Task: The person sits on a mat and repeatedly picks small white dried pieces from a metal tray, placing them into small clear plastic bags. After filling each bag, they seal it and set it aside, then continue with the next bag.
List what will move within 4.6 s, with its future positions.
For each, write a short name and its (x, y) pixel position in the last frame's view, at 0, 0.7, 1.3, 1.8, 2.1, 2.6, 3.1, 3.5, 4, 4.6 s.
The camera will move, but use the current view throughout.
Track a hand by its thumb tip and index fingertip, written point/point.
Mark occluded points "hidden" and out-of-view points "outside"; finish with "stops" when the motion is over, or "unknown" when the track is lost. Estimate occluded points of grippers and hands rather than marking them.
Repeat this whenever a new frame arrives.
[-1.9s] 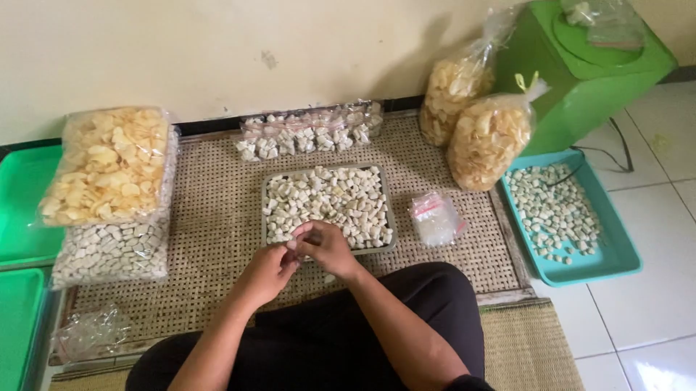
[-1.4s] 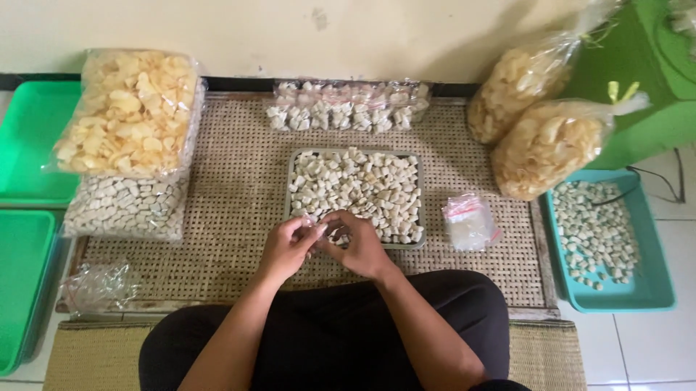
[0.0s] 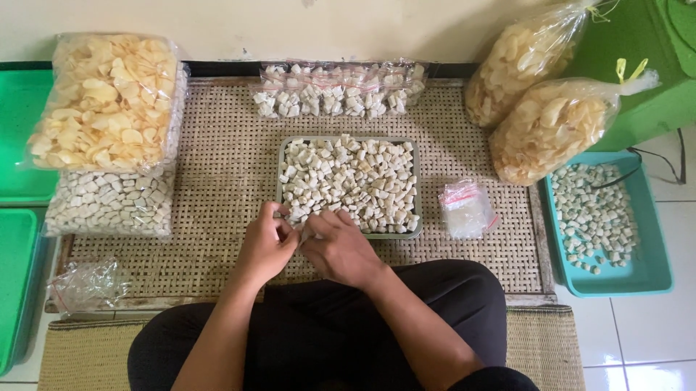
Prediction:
small clear zip bag: (301, 232) (306, 251) (299, 253) (297, 248) (294, 250) (296, 246) (292, 250) (300, 248) (312, 203) (316, 245)
cream-white dried piece: hidden hidden hidden hidden hidden (307, 207) (290, 264) (304, 264) (328, 200) (312, 256)
left hand: (297, 235)/(289, 215) (328, 261)/(316, 232) (282, 222)/(323, 247) (274, 213)/(326, 229) (267, 217)/(330, 231) (272, 214)/(328, 233) (267, 218)/(318, 243) (282, 218)/(325, 231) (270, 201)/(313, 214) (326, 219)/(339, 249)
right hand: (303, 250)/(311, 254) (292, 292)/(300, 279) (368, 175)/(362, 165) (365, 184)/(361, 178) (362, 184)/(357, 177) (313, 199)/(303, 192) (288, 253)/(296, 254) (285, 259)/(300, 262) (342, 190)/(331, 188) (326, 217)/(314, 226)

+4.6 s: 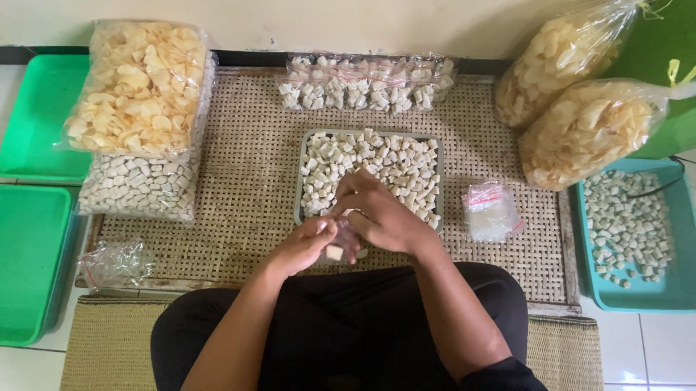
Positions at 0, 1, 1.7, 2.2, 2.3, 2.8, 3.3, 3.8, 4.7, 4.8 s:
small clear zip bag: (339, 241) (286, 209) (283, 209) (292, 213) (296, 214) (315, 224) (315, 231) (324, 224) (325, 219) (318, 217)
cream-white dried piece: (334, 252) (299, 224) (297, 224) (302, 230) (305, 232) (314, 239) (317, 246) (330, 242) hidden hidden
white dried piece: hidden hidden hidden hidden hidden (322, 195) (310, 223) (320, 215) hidden hidden
left hand: (350, 215)/(361, 246) (241, 189)/(299, 193) (239, 191)/(298, 194) (250, 189)/(311, 199) (256, 190)/(315, 203) (294, 192)/(339, 209) (284, 195)/(336, 201) (345, 227)/(341, 224) (339, 238)/(335, 217) (340, 231)/(339, 210)
right hand: (350, 213)/(338, 222) (358, 191)/(354, 180) (322, 208)/(311, 207) (327, 205)/(322, 205) (336, 205)/(329, 201) (322, 202)/(317, 187) (317, 232)/(301, 210) (329, 210)/(320, 197) (315, 226)/(313, 221) (320, 221)/(315, 213)

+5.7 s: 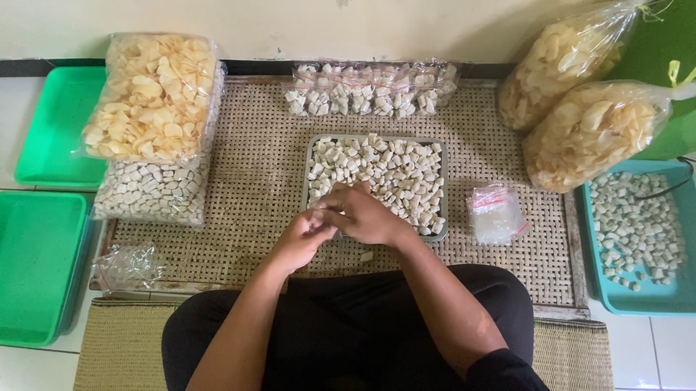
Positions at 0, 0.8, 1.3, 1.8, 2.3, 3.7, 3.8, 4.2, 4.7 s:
small clear zip bag: (320, 218) (318, 228) (281, 200) (307, 208) (315, 214) (290, 207) (292, 207) (293, 207) (303, 213)
white dried piece: hidden hidden (280, 217) (300, 224) (307, 224) (285, 223) (286, 222) (287, 222) (295, 225)
white dried piece: hidden hidden hidden (341, 171) hidden (295, 217) (298, 216) (298, 218) (306, 221)
left hand: (332, 232)/(338, 221) (328, 234)/(351, 230) (242, 183)/(295, 184) (279, 187)/(327, 199) (303, 188)/(333, 214) (249, 188)/(308, 192) (250, 189)/(308, 194) (250, 190)/(312, 194) (267, 188)/(324, 200)
right hand: (317, 212)/(310, 216) (334, 231)/(313, 228) (350, 205)/(350, 196) (336, 174)/(338, 164) (317, 216)/(313, 206) (338, 217)/(339, 210) (340, 219)/(344, 211) (342, 218)/(342, 207) (342, 178)/(337, 158)

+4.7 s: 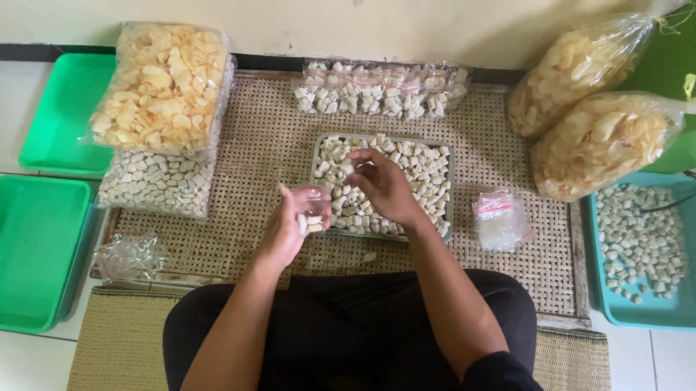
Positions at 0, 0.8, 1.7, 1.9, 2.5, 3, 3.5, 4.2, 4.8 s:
small clear zip bag: (311, 212) (324, 223) (306, 214) (307, 215) (322, 219) (321, 226) (325, 219) (300, 197) (310, 203)
white dried piece: (347, 168) (324, 220) (304, 215) (305, 215) (317, 220) hidden hidden hidden hidden
white dried piece: hidden hidden hidden hidden (325, 194) (323, 207) (322, 219) (315, 213) (309, 207)
left hand: (277, 186)/(332, 199) (310, 191)/(342, 216) (268, 186)/(322, 196) (271, 185)/(325, 197) (288, 188)/(340, 202) (298, 191)/(341, 209) (345, 220)/(342, 214) (311, 196)/(317, 200) (283, 180)/(323, 197)
right hand: (351, 178)/(347, 158) (326, 223)/(316, 218) (340, 210)/(340, 199) (333, 213)/(340, 199) (336, 195)/(323, 184) (321, 217)/(312, 209) (330, 200)/(323, 200) (347, 216)/(344, 207) (338, 179)/(330, 168)

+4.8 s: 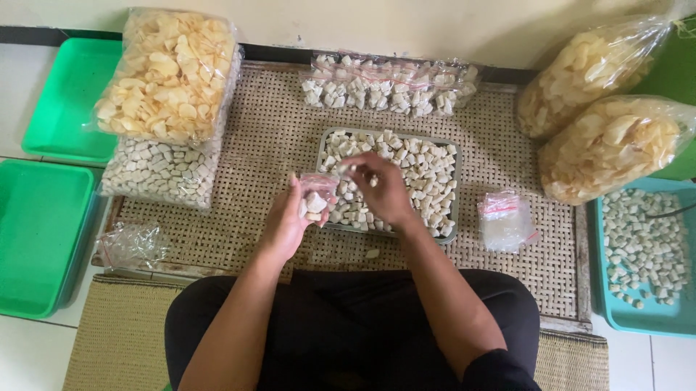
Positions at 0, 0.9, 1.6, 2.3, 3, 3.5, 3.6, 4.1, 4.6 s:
small clear zip bag: (316, 198) (326, 208) (323, 208) (307, 201) (330, 218) (328, 217) (326, 216) (313, 210) (327, 214)
white dried piece: (341, 168) (323, 202) hidden hidden hidden hidden hidden hidden hidden
left hand: (291, 173)/(330, 192) (310, 183)/(345, 192) (310, 181)/(344, 203) (266, 177)/(326, 182) (303, 183)/(347, 217) (341, 214)/(348, 206) (339, 210)/(347, 200) (281, 175)/(333, 185) (303, 178)/(347, 203)
right hand: (345, 175)/(337, 163) (327, 198)/(324, 189) (351, 174)/(352, 159) (352, 214)/(343, 209) (331, 214)/(329, 208) (350, 193)/(329, 171) (353, 174)/(344, 158) (359, 225)/(356, 218) (346, 188)/(348, 179)

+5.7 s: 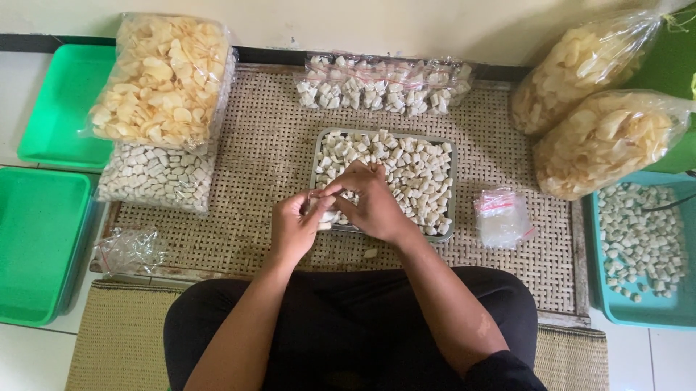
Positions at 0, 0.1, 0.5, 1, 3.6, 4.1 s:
small clear zip bag: (324, 213) (327, 213) (331, 213) (334, 212) (355, 5) (295, 57)
left hand: (328, 197)/(327, 202) (326, 198)/(329, 202) (324, 193)/(331, 196) (328, 196)/(324, 200) (114, 307)/(125, 306) (317, 381)/(296, 364)
right hand: (328, 200)/(326, 196) (330, 198)/(325, 189) (339, 198)/(337, 191) (336, 199)/(335, 198) outside (381, 130)/(382, 124)

